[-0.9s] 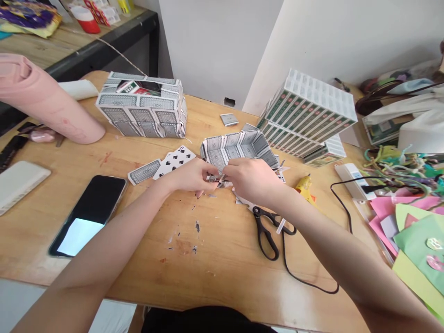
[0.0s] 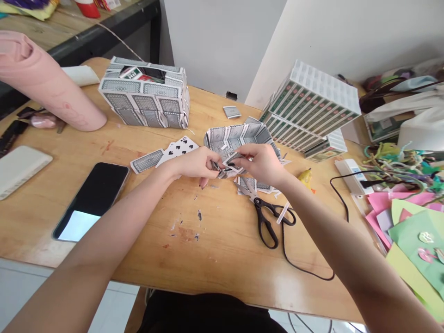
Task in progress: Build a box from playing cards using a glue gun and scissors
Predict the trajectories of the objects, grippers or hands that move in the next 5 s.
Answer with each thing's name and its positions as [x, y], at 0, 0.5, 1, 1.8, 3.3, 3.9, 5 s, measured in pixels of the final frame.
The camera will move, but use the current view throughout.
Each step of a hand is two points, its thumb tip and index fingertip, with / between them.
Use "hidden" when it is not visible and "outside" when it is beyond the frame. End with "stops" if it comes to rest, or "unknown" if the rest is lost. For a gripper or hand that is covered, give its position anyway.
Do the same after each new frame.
open playing-card box: [239, 148] [238, 148] [240, 148] [241, 148] [242, 147] [243, 144] [235, 121]
left hand: [215, 177]/[224, 175] [215, 176]/[224, 173] [216, 176]/[224, 173] [215, 176]/[224, 173] [217, 174]/[222, 174] [217, 175]/[219, 176] [240, 143]/[230, 122]
right hand: [234, 160]/[240, 165] [242, 155]/[249, 161] [248, 165]/[245, 165] [249, 165]/[251, 168] [243, 166]/[236, 168] [236, 167]/[229, 171] [262, 127]/[257, 126]

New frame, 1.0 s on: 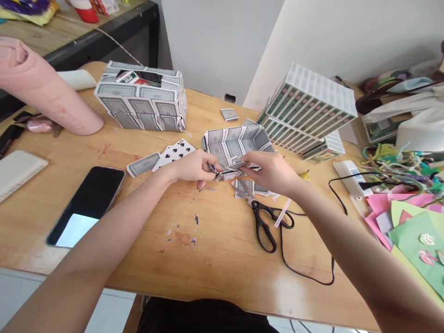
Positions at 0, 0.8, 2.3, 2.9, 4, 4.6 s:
open playing-card box: [237, 151] [238, 151] [239, 150] [239, 147] [230, 125] [239, 128]
left hand: [212, 179]/[221, 176] [212, 179]/[221, 176] [213, 177]/[219, 177] [214, 178]/[216, 179] [235, 147]/[225, 126] [234, 127]/[240, 118]
right hand: [245, 168]/[242, 168] [246, 168]/[247, 171] [240, 169]/[232, 171] [232, 170]/[226, 174] [257, 131]/[252, 130] [262, 143]/[259, 147]

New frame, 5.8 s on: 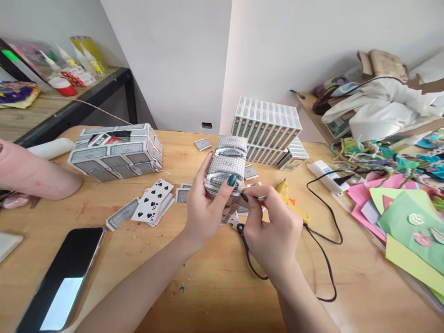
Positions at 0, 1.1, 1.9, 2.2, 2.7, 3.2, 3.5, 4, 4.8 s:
right hand: [256, 198]/[245, 198] [255, 198]/[250, 188] [259, 196]/[251, 198] [255, 198]/[250, 198] [247, 201]/[247, 207] [244, 199]/[244, 206] [252, 197]/[241, 203] [249, 195]/[241, 208] [251, 193]/[244, 200]

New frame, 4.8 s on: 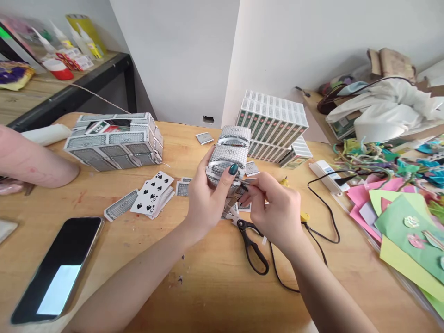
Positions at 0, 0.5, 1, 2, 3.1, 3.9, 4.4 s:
open playing-card box: [229, 162] [233, 164] [235, 163] [229, 162] [200, 184] [216, 184] [225, 180]
left hand: [230, 170]/[216, 146] [242, 185]/[221, 144] [243, 186]/[224, 145] [238, 177]/[215, 142] [194, 213]/[192, 201] [196, 189]/[196, 189] [201, 202]/[205, 194]
right hand: [255, 189]/[248, 196] [255, 188]/[250, 195] [257, 189]/[248, 194] [247, 183]/[239, 183] [204, 204]/[198, 204] [226, 202]/[220, 211] [222, 195]/[230, 174]

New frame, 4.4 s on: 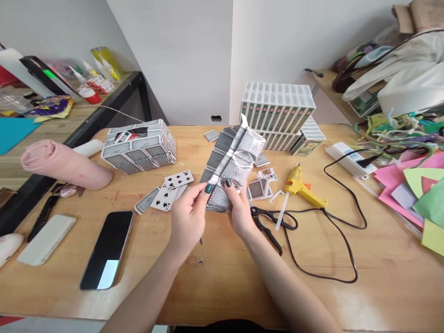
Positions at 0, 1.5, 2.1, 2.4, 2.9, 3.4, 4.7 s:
open playing-card box: [231, 168] [236, 163] [221, 166] [214, 168] [216, 163] [215, 166] [207, 170]
left hand: [210, 189]/[214, 183] [221, 192]/[228, 191] [218, 184]/[227, 183] [207, 180]/[220, 177] [225, 203]/[222, 194] [211, 199]/[217, 203] [218, 172]/[222, 168]
right hand: [229, 182]/[236, 164] [234, 185]/[251, 161] [233, 187]/[242, 163] [237, 187]/[236, 165] [236, 189]/[242, 165] [236, 191]/[239, 167] [245, 185]/[247, 175]

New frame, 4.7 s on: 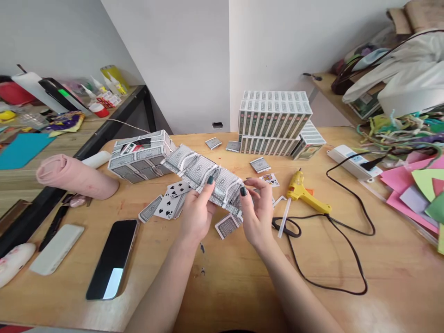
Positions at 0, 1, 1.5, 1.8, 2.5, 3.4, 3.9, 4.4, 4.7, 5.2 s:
open playing-card box: [206, 179] [213, 177] [215, 174] [215, 172] [216, 174] [218, 179] [218, 182] [218, 183] [217, 184] [217, 186]
left hand: [217, 181]/[221, 176] [239, 188]/[239, 196] [222, 186]/[235, 194] [201, 194]/[216, 212] [233, 189]/[251, 164] [218, 192]/[224, 160] [217, 193]/[223, 165] [216, 196]/[226, 163] [201, 208]/[211, 164] [192, 198]/[203, 170]
right hand: [243, 193]/[246, 182] [245, 195]/[239, 203] [245, 195]/[239, 206] [244, 194]/[239, 207] [246, 193]/[240, 202] [231, 198]/[226, 201] [229, 198]/[226, 204] [226, 201]/[222, 203] [225, 206]/[221, 205] [237, 201]/[230, 208]

